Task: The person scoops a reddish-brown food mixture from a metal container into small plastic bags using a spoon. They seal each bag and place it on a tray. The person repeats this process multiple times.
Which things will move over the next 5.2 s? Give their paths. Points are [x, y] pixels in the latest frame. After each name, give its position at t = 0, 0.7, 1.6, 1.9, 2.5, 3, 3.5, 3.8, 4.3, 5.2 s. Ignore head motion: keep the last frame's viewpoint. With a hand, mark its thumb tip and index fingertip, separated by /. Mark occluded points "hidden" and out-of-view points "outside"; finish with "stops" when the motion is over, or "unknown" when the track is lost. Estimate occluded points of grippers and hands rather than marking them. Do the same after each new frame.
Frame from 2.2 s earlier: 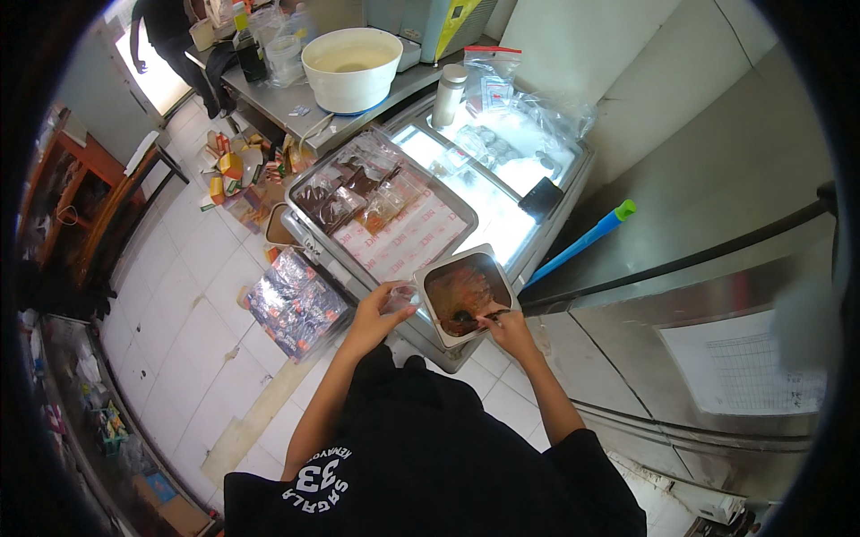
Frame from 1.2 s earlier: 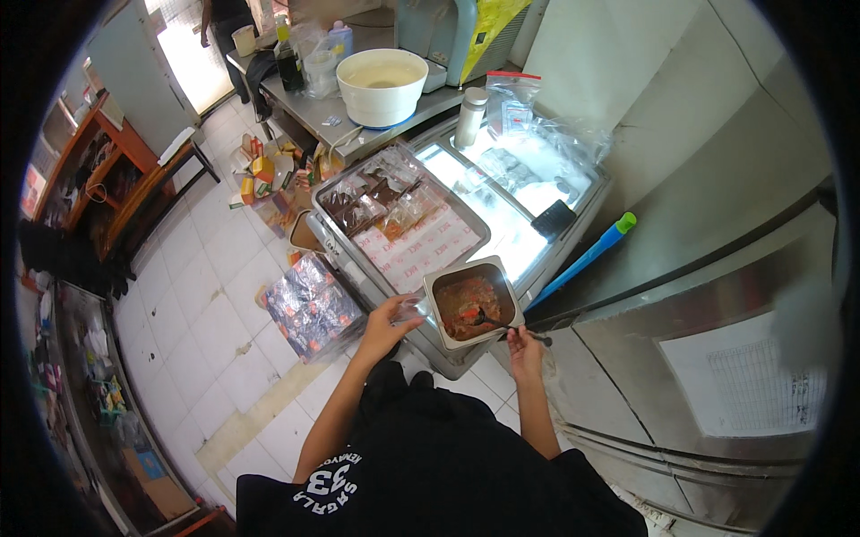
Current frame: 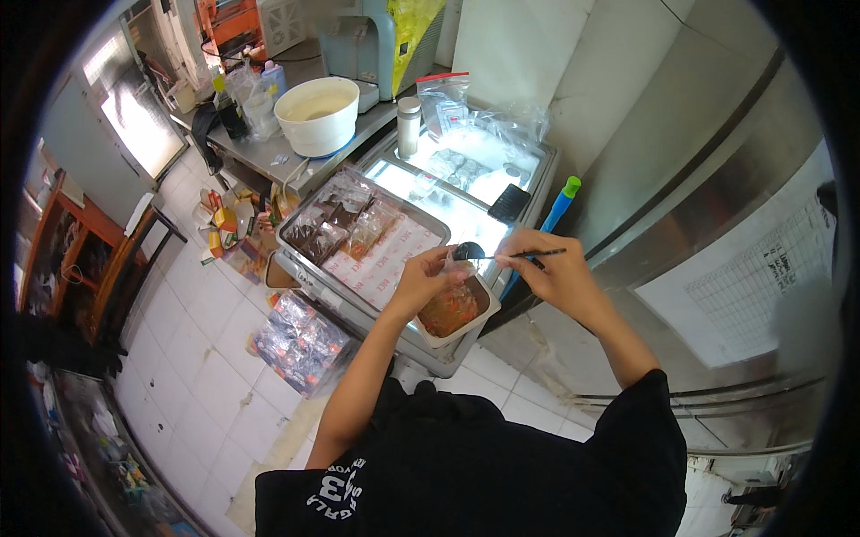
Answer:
black long-handled spoon: [508, 255] [531, 231] [450, 288] stops
small clear plastic bag: [457, 268] [445, 258] [459, 294] [457, 310] [438, 318] [421, 317] [391, 303] [362, 284] [338, 278] [354, 254]
left hand: [464, 276]/[462, 251] [454, 267]/[446, 241] [443, 299]/[432, 278] [439, 306]/[440, 284] [423, 320]/[403, 295] [417, 320]/[418, 299] [367, 294]/[378, 296] [343, 270]/[348, 279] [331, 261]/[334, 268] [330, 261]/[331, 246]
right hand: [507, 262]/[506, 254] [556, 227]/[557, 231] [482, 300]/[467, 293] [473, 306]/[458, 297] [443, 313]/[444, 308] [426, 305]/[421, 295] [402, 284]/[405, 286] [371, 267]/[376, 270] [337, 266]/[344, 269] [370, 250]/[369, 240]

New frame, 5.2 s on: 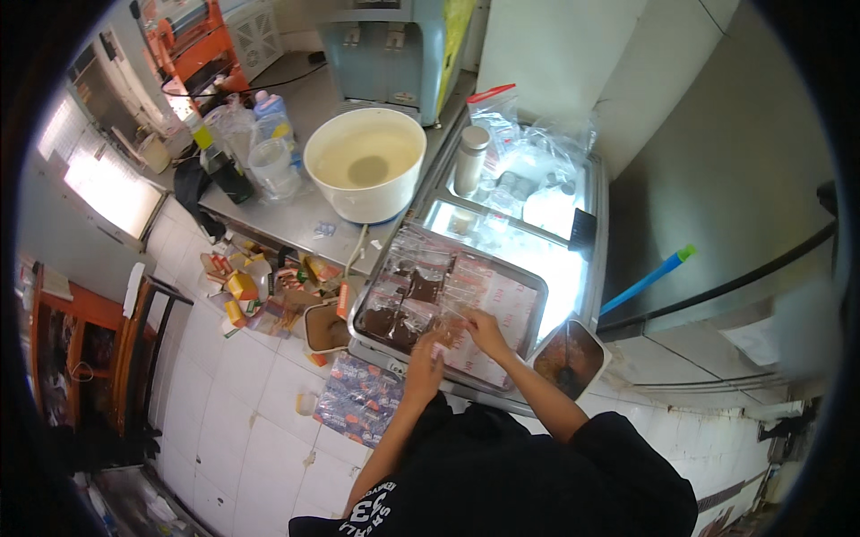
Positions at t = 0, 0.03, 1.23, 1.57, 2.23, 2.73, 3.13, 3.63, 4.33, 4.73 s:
small clear plastic bag: hidden hidden [498, 324] [500, 356] [550, 408] [559, 416] [556, 408] [567, 415] [550, 337] [539, 320]
left hand: [434, 351]/[427, 331] [448, 354]/[440, 333] [488, 357]/[479, 347] [504, 385]/[494, 381] [554, 415]/[548, 412] [554, 428]/[546, 425] [557, 416]/[551, 413] [558, 413]/[562, 415] [543, 357]/[545, 356] [523, 339]/[516, 341]
right hand: [466, 320]/[461, 309] [469, 315]/[465, 304] [508, 330]/[501, 315] [500, 387]/[505, 373] [551, 412]/[551, 406] [568, 413]/[570, 412] [573, 411]/[576, 407] [578, 405]/[574, 406] [560, 337]/[575, 334] [555, 324]/[566, 320]

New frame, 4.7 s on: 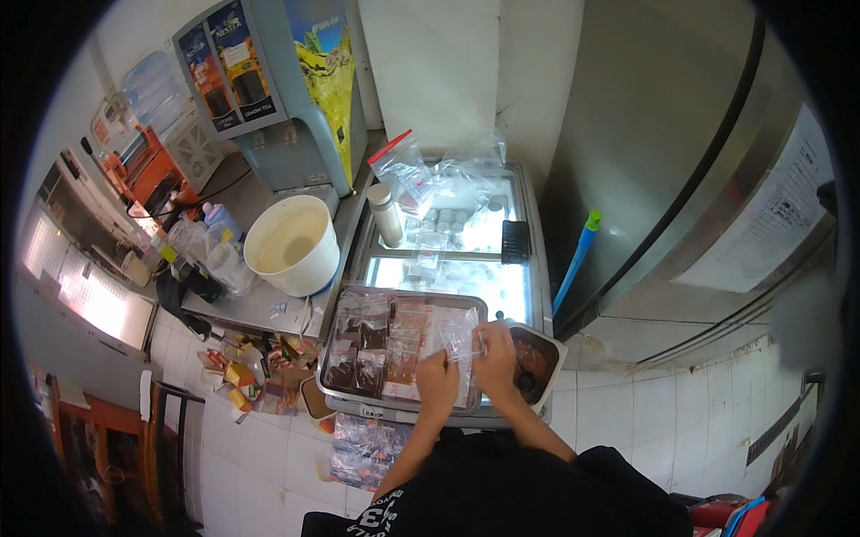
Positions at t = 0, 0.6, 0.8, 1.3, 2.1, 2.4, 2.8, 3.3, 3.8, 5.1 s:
black long-handled spoon: [516, 356] [516, 356] [516, 356] [513, 363] [533, 367] [542, 368] [548, 368] [545, 368] [549, 374] [568, 320]
small clear plastic bag: [460, 337] [474, 358] [466, 377] [482, 446] [501, 461] [493, 450] [481, 435] [485, 434] [486, 441] [531, 359]
left hand: [454, 357]/[446, 361] [479, 379]/[466, 344] [478, 385]/[457, 358] [455, 451]/[463, 430] [487, 468]/[482, 455] [491, 452]/[477, 444] [484, 436]/[467, 427] [495, 434]/[477, 425] [497, 438]/[479, 432] [541, 364]/[523, 344]
right hand: [474, 336]/[482, 330] [475, 356]/[481, 332] [498, 343]/[504, 334] [507, 375]/[512, 369] [527, 374]/[531, 375] [538, 361]/[542, 366] [551, 356]/[553, 363] [545, 357]/[546, 365] [549, 364]/[550, 371] [569, 316]/[565, 316]

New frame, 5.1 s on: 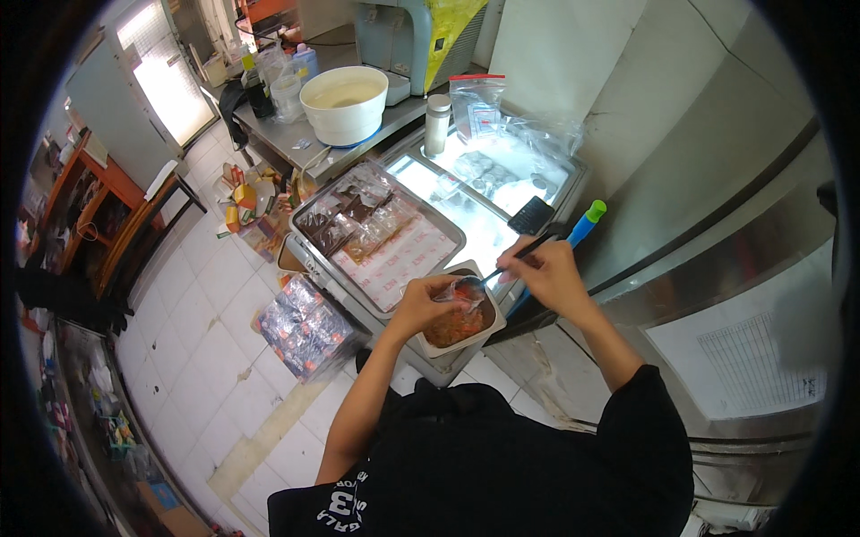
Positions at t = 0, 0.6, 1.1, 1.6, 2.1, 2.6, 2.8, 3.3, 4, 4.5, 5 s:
black long-handled spoon: [505, 267] [508, 294] [505, 304] [518, 274] [450, 289] stops
small clear plastic bag: [460, 297] [452, 283] [451, 291] [443, 285] [411, 294] [406, 289] [392, 288] [357, 277] [324, 260] [331, 248] [325, 252]
left hand: [464, 307]/[462, 279] [461, 292]/[457, 263] [458, 296]/[451, 268] [443, 298]/[434, 270] [417, 299]/[392, 279] [380, 281]/[372, 264] [369, 273]/[367, 257] [335, 266]/[327, 250] [310, 256]/[322, 240] [311, 239]/[322, 238] [301, 230]/[307, 239]
right hand: [507, 262]/[506, 262] [501, 299]/[500, 292] [500, 304]/[501, 301] [524, 275]/[522, 273] [441, 301]/[440, 297] [419, 284]/[411, 275] [405, 277]/[397, 271] [354, 265]/[357, 262] [313, 241]/[314, 235] [330, 235]/[330, 225] [325, 236]/[328, 231]

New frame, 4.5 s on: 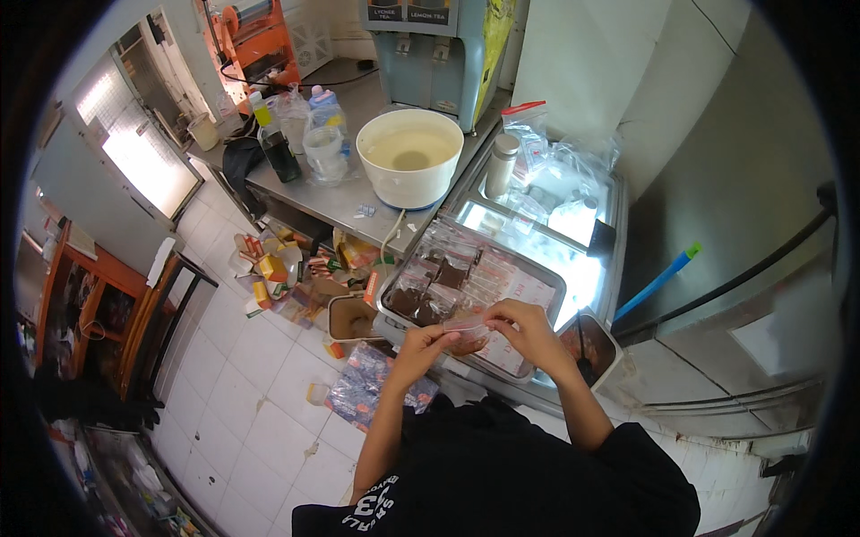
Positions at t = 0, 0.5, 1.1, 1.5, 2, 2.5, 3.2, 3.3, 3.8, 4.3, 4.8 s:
small clear plastic bag: [466, 334] [466, 342] [458, 350] [461, 323] [467, 320] [498, 270] [486, 271] stops
small clear plastic bag: hidden hidden hidden hidden hidden hidden hidden hidden [588, 321] [557, 376] [474, 436]
left hand: [455, 335]/[462, 329] [457, 335]/[458, 339] [445, 336]/[448, 331] [471, 338]/[467, 312] [402, 349]/[395, 332] [478, 347]/[467, 329] [482, 409]/[479, 396] [512, 399]/[511, 385] [602, 354]/[597, 344] [560, 395]/[554, 407] [483, 450]/[476, 452]
right hand: [490, 331]/[487, 319] [483, 332]/[482, 325] [480, 338]/[486, 335] [482, 302]/[481, 301] [477, 306]/[470, 306] [521, 274]/[519, 265] [554, 282]/[552, 262] [552, 277]/[553, 261] [597, 305]/[580, 303] [575, 408]/[567, 384] [490, 432]/[489, 427]

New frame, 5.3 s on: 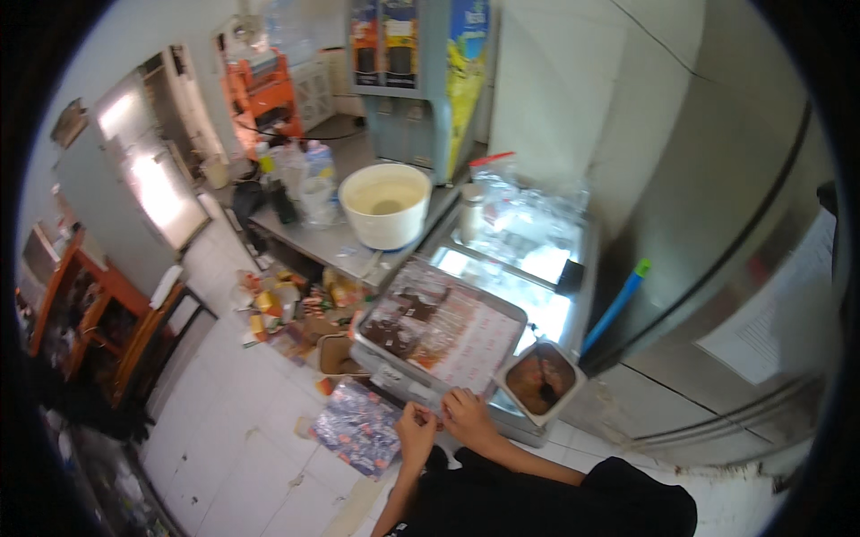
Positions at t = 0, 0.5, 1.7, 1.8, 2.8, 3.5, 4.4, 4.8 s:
small clear plastic bag: [433, 412] [528, 385] [665, 424] [658, 426] [733, 530] [743, 363] [722, 359] [729, 359]
stainless steel fridge door: [752, 289] [752, 289] [752, 289] [799, 264] hidden hidden hidden hidden
left hand: [431, 413]/[428, 412] [515, 396]/[514, 395] [657, 437]/[660, 437] [653, 439]/[653, 441] [734, 522]/[732, 529] [738, 374]/[741, 371] [726, 362]/[719, 361] [729, 361]/[729, 361]
right hand: [446, 414]/[447, 407] [538, 397]/[539, 391] [728, 424]/[738, 411] [750, 414]/[760, 406] [759, 503]/[766, 491] [744, 366]/[748, 358] [724, 364]/[726, 360] [730, 362]/[730, 355]

